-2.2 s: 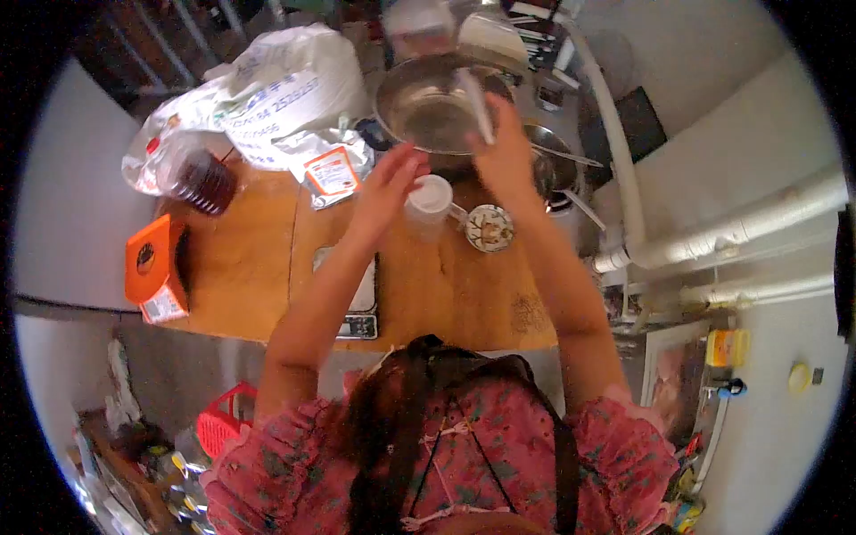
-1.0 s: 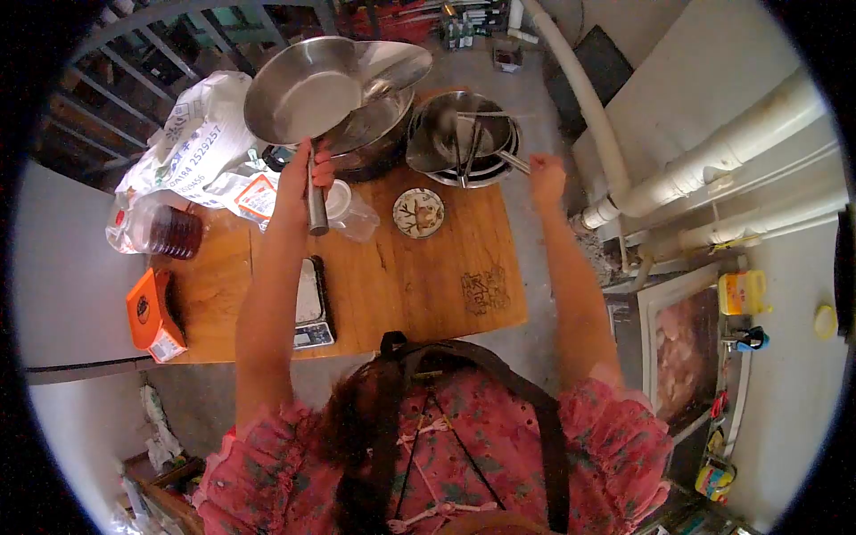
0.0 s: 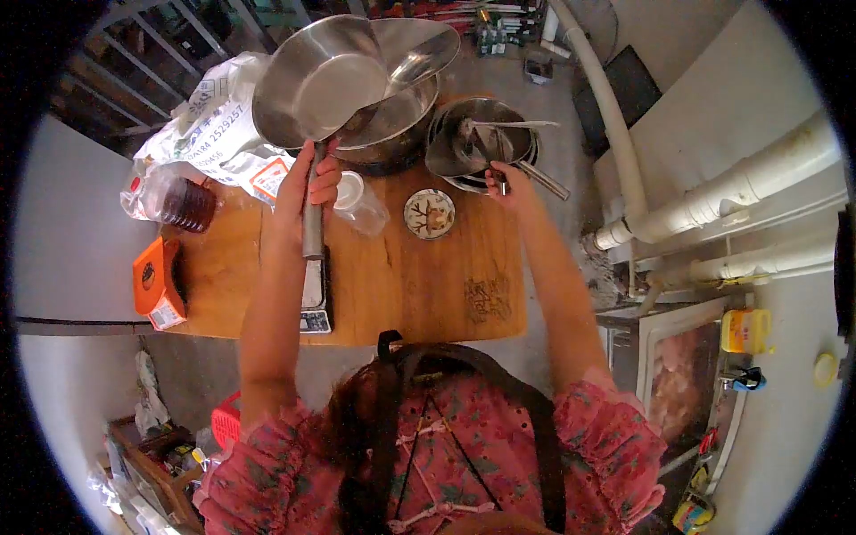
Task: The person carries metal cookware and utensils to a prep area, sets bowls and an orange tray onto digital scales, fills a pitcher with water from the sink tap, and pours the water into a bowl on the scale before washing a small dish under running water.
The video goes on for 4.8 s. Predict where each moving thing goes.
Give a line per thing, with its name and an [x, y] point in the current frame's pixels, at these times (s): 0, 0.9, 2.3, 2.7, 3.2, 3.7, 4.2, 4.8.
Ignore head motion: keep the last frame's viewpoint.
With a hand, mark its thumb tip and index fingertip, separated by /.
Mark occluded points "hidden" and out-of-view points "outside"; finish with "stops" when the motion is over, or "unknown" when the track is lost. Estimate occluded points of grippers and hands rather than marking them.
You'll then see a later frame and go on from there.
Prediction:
large steel spouted pan: [330, 84] [350, 140] [252, 262] [257, 304] [292, 333] [317, 305] [317, 302] [318, 461]
metal tongs: [491, 160] [426, 214] [294, 304] [312, 331] [334, 367] [365, 346] [382, 335] [331, 511]
steel ladle: [495, 124] [495, 124] [495, 87] [303, 267] [312, 335] [325, 299] [335, 309] [320, 417]
steel spouted pan with slim handle: [479, 136] [479, 136] [479, 136] [479, 136] [479, 136] [479, 136] [504, 119] [335, 455]
left hand: [307, 144]/[334, 145] [347, 212]/[362, 229] [266, 337]/[285, 344] [295, 354]/[307, 361] [313, 379]/[327, 386] [329, 367]/[350, 375] [323, 359]/[352, 361] [345, 483]/[361, 473]
right hand: [495, 162]/[491, 169] [467, 251]/[447, 232] [513, 117]/[515, 117] [336, 289]/[320, 268] [332, 365]/[325, 345] [540, 178]/[549, 172] [555, 197]/[563, 193] [416, 438]/[402, 412]

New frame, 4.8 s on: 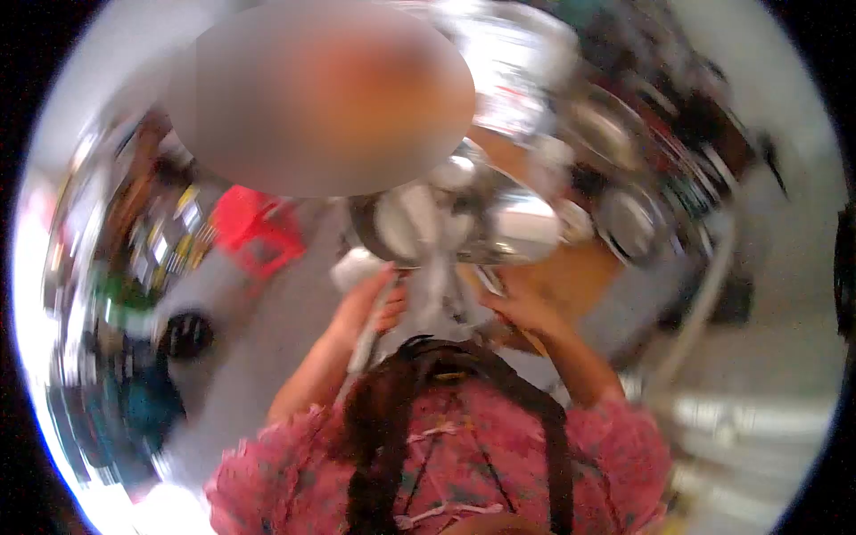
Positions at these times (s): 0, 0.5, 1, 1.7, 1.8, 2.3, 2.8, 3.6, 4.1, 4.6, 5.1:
large steel spouted pan: [417, 218] [178, 317] [133, 258] [73, 220] [63, 220] [62, 230] [69, 235] [75, 230] hidden hidden hidden
metal tongs: [332, 280] [207, 331] [148, 263] [80, 219] [67, 219] [66, 225] [71, 232] [76, 236] hidden hidden hidden
steel ladle: [455, 201] [190, 309] [139, 247] [77, 214] [67, 213] [65, 220] [70, 228] [77, 227] hidden hidden hidden
steel spouted pan with slim handle: [388, 254] [204, 355] [150, 294] [77, 244] [66, 241] [64, 242] [73, 240] [76, 233] hidden hidden hidden
left hand: [385, 268]/[405, 277] [209, 354]/[221, 348] [154, 303]/[162, 293] [73, 263]/[75, 258] [70, 261]/[71, 258] [63, 243]/[59, 241] [74, 254]/[74, 255] [74, 250]/[75, 251] [79, 188]/[81, 179] [130, 217]/[136, 214] [181, 247]/[185, 249]
right hand: [476, 298]/[478, 277] [265, 338]/[269, 333] [186, 264]/[187, 264] [92, 219]/[94, 219] [79, 216]/[82, 216] [76, 225]/[77, 224] [78, 237]/[79, 236] [80, 231]/[82, 230] [102, 211]/[103, 211] [174, 303]/[178, 305] [200, 319]/[204, 326]

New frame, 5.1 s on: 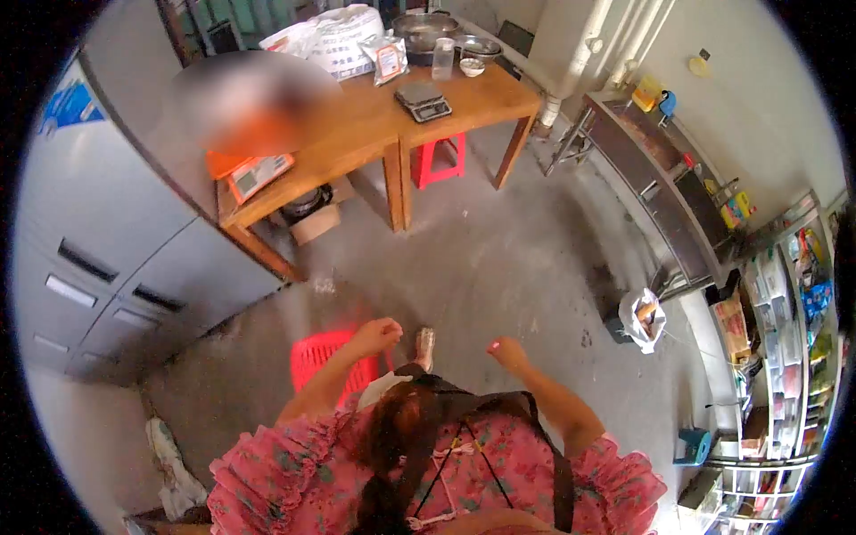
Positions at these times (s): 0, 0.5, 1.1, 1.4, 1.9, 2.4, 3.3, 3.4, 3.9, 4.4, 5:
digital scale with orange tray: [250, 154] [250, 154] [250, 154] [250, 154] [250, 154] [253, 153] [258, 169] [260, 166] [347, 85] [485, 66] [447, 83]
left hand: [397, 333]/[398, 333] [466, 175]/[465, 182] [428, 113]/[429, 116] [402, 102]/[400, 107] [392, 123]/[393, 127] [299, 139]/[302, 139] [227, 168]/[226, 172] [227, 160]/[228, 163] [318, 62]/[314, 63] [457, 65]/[453, 66] [419, 78]/[415, 77]
right hand: [487, 349]/[493, 349] [523, 224]/[526, 228] [523, 119]/[525, 122] [492, 102]/[493, 104] [471, 94]/[470, 99] [421, 75]/[418, 76] [293, 116]/[291, 115] [298, 113]/[295, 113] [400, 41]/[397, 41] [521, 56]/[517, 55] [485, 75]/[483, 73]

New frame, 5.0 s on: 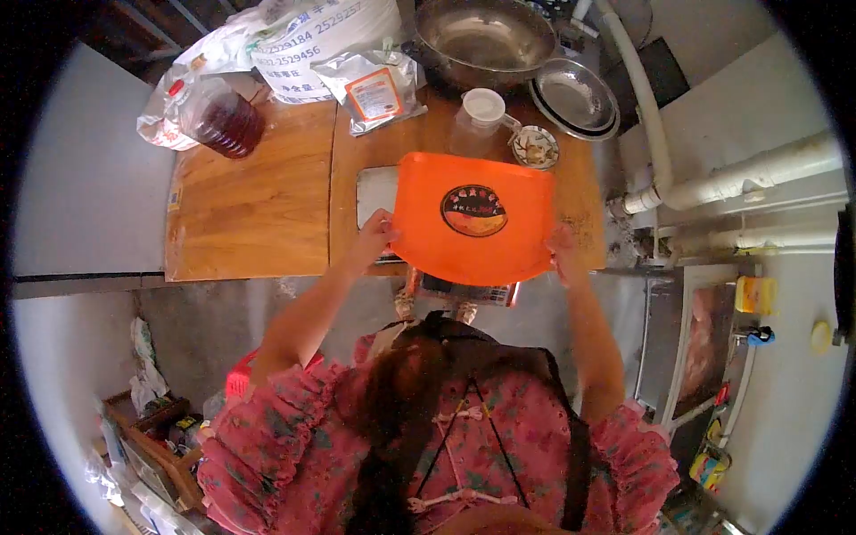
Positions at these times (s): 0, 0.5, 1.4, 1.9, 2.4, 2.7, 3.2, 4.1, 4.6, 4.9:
digital scale with orange tray: [472, 221] [472, 222] [480, 220] [430, 214] [387, 191] [381, 178] [365, 183] [386, 161] stops
small silver digital scale: [374, 201] [374, 201] [382, 209] [266, 232] [257, 234] [248, 234] stops
perforated steel colander: [576, 95] [576, 95] [576, 95] [576, 95] [576, 95] [576, 95] [576, 95] [573, 102] [583, 91] [613, 92]
wide steel bowl: [570, 123] [570, 123] [570, 123] [570, 123] [570, 123] [570, 123] [570, 123] [562, 122] [574, 115] [596, 105]
left hand: [400, 233]/[396, 223] [396, 228]/[395, 222] [364, 207]/[365, 214] [241, 238]/[245, 242] [237, 237]/[226, 237] [282, 208]/[286, 203] [299, 206]/[298, 200] [439, 116]/[450, 102] [542, 108]/[552, 100] [568, 115]/[564, 115]
right hand: [546, 242]/[551, 222] [545, 241]/[550, 226] [547, 238]/[552, 219] [493, 231]/[498, 218] [446, 189]/[448, 179] [439, 173]/[443, 168] [608, 149]/[611, 152] [612, 109]/[623, 105] [621, 96]/[626, 92] [650, 105]/[655, 100]

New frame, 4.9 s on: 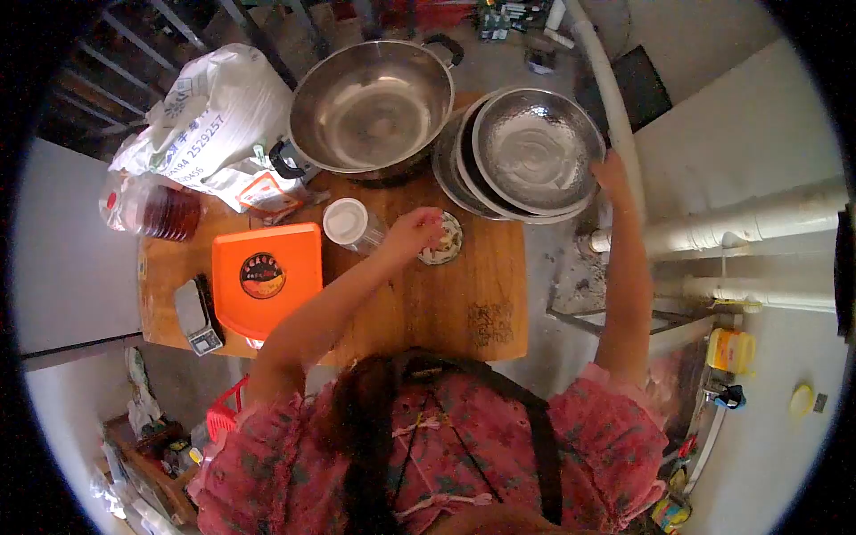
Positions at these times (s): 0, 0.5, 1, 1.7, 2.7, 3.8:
perforated steel colander: [538, 151] [571, 211] [548, 136] [501, 153] [495, 160] [495, 160]
wide steel bowl: [524, 163] [521, 215] [503, 254] [495, 270] [656, 261] [240, 285]
left hand: [439, 222]/[442, 215] [487, 238]/[486, 227] [455, 258]/[453, 257] [454, 290]/[444, 242] [520, 277]/[524, 242] [177, 338]/[185, 323]
right hand: [591, 162]/[601, 151] [618, 208]/[617, 208] [597, 154]/[597, 156] [544, 154]/[561, 154] [686, 317]/[691, 321] [283, 288]/[291, 279]

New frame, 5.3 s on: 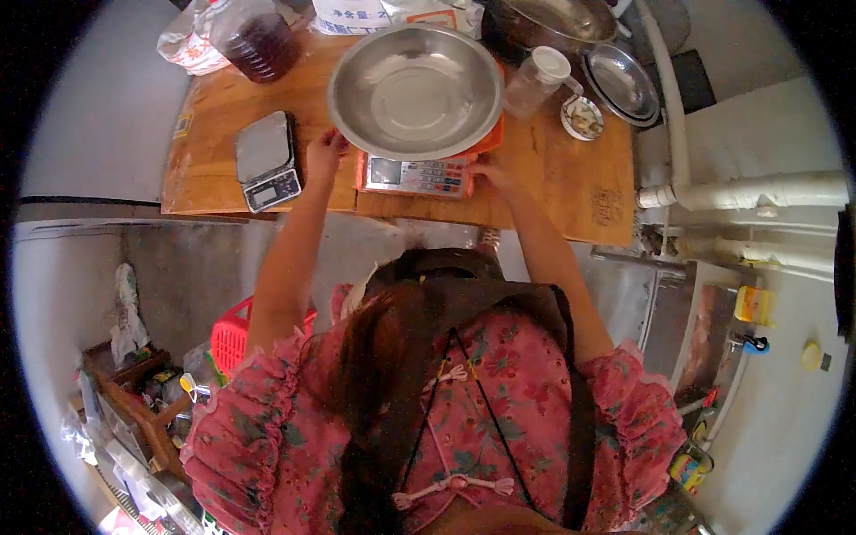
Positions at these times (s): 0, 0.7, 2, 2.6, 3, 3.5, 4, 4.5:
left hand: [340, 131]/[344, 131] [344, 135]/[347, 141] [330, 222]/[334, 220] [362, 169]/[360, 162] stops

